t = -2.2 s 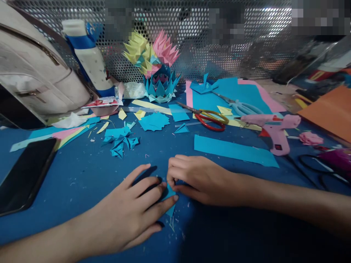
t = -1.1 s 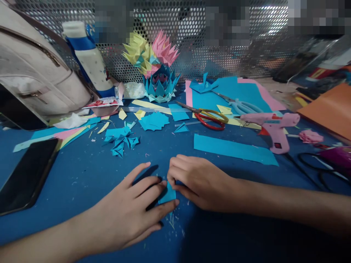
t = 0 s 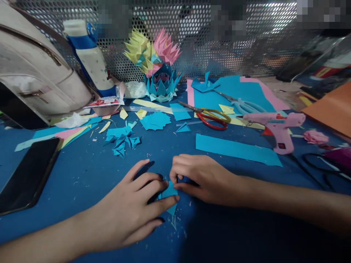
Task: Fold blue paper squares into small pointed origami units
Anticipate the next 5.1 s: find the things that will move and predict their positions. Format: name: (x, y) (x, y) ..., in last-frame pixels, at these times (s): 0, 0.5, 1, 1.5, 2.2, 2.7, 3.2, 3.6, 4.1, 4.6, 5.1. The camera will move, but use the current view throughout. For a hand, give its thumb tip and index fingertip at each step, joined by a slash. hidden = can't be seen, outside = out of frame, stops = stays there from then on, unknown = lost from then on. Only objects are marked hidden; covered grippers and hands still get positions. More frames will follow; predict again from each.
small folded blue paper: (170, 196) (171, 198) (172, 196) (172, 196) (173, 198) (171, 201) (178, 191) (180, 185) (177, 183) stops
left hand: (162, 218)/(180, 201) (161, 217)/(181, 197) (163, 219)/(180, 197) (163, 222)/(179, 201) (159, 220)/(174, 200) (155, 217)/(167, 204) (168, 213)/(175, 200) (171, 205)/(175, 195) (168, 199)/(174, 189) (166, 194)/(173, 187) (165, 194)/(172, 187)
right hand: (173, 187)/(176, 185) (177, 186)/(177, 185) (187, 196)/(177, 194) (186, 194)/(177, 192) (184, 195)/(188, 192) (174, 185)/(180, 183) (177, 181)/(185, 182) (183, 172)/(181, 174) (175, 170)/(176, 170) (177, 177)/(178, 176) (177, 176)/(178, 176)

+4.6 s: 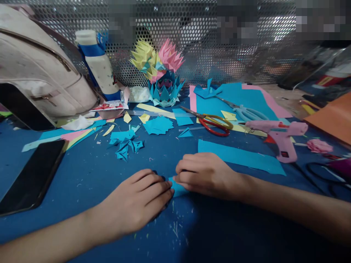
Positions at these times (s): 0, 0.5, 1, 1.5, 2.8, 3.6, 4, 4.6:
left hand: (168, 200)/(175, 192) (167, 200)/(174, 192) (169, 205)/(175, 194) (165, 210)/(176, 193) (163, 214)/(177, 200) (162, 214)/(176, 204) (167, 220)/(185, 202) (177, 238)/(191, 202)
right hand: (179, 182)/(180, 182) (180, 182)/(180, 181) (178, 181)/(183, 184) (179, 181)/(185, 182) (178, 179)/(179, 177) (186, 179)/(184, 180) (193, 192)/(193, 191) (190, 189)/(190, 188)

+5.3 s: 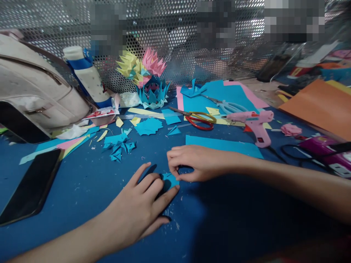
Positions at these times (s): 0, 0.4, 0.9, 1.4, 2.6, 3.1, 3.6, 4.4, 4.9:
left hand: (171, 222)/(178, 187) (171, 220)/(179, 186) (171, 218)/(179, 186) (170, 218)/(178, 188) (171, 219)/(179, 188) (171, 219)/(178, 187) (169, 218)/(174, 191) (168, 218)/(176, 193) (167, 215)/(176, 193)
right hand: (177, 177)/(179, 177) (177, 179)/(179, 179) (178, 184)/(179, 182) (177, 179)/(178, 177) (178, 177)/(177, 175) (190, 186)/(179, 182) (192, 194)/(179, 186) (184, 183)/(179, 182) (177, 183)/(180, 182)

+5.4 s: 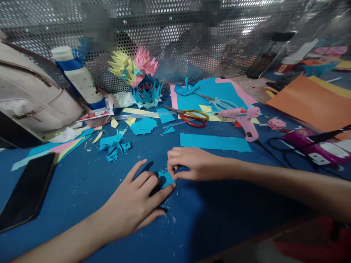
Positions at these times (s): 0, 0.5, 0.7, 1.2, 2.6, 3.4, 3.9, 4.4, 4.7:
small folded blue paper: (166, 179) (166, 178) (166, 178) (170, 177) (163, 166) (147, 169) (146, 166) (146, 169) (143, 167)
left hand: (165, 209)/(174, 185) (170, 213)/(174, 184) (170, 214)/(175, 184) (163, 204)/(170, 180) (164, 168)/(154, 166) (145, 163)/(141, 161) (144, 161)/(141, 161) (145, 161)/(141, 166) (143, 159)/(138, 164)
right hand: (174, 177)/(176, 178) (173, 176)/(173, 174) (173, 173)/(173, 174) (176, 174)/(176, 176) (169, 161)/(171, 166) (143, 167)/(148, 164) (143, 162)/(148, 161) stops

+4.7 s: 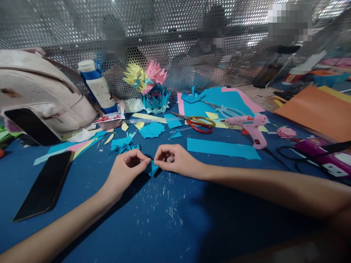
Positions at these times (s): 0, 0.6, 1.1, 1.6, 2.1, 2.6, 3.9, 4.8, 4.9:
small folded blue paper: (152, 168) (153, 168) (153, 163) (152, 165) (152, 168) (151, 169) (146, 162) (150, 161) (150, 160)
left hand: (153, 160)/(147, 165) (154, 161)/(149, 166) (154, 160)/(151, 159) (151, 160)/(152, 160) (151, 161)/(152, 161) (149, 161)/(152, 164) (154, 161)/(151, 150) (155, 165)/(156, 151) (155, 166)/(156, 150)
right hand: (154, 164)/(158, 164) (154, 166)/(158, 166) (153, 161)/(160, 161) (151, 163)/(156, 163) (153, 160)/(157, 163) (152, 163)/(154, 166) (149, 173)/(156, 166) (151, 166)/(157, 163) (151, 165)/(157, 161)

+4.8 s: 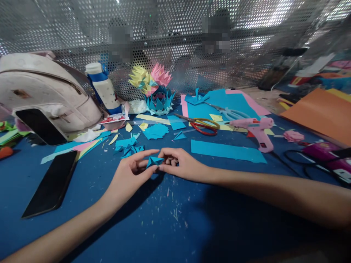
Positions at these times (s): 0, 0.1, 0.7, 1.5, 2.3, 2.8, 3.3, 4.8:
small folded blue paper: (155, 162) (155, 162) (156, 163) (157, 166) (157, 170) (157, 172) (157, 171) (156, 165)
left hand: (160, 167)/(160, 152) (160, 167)/(160, 151) (160, 165)/(159, 150) (156, 160)/(157, 165) (151, 165)/(152, 170) (150, 168)/(156, 171) (152, 171)/(156, 173) (157, 174)/(160, 171)
right hand: (156, 168)/(161, 164) (156, 166)/(162, 162) (157, 165)/(163, 163) (156, 163)/(163, 162) (163, 167)/(163, 167) (163, 169)/(161, 170) (163, 171)/(160, 172) (163, 151)/(165, 161)

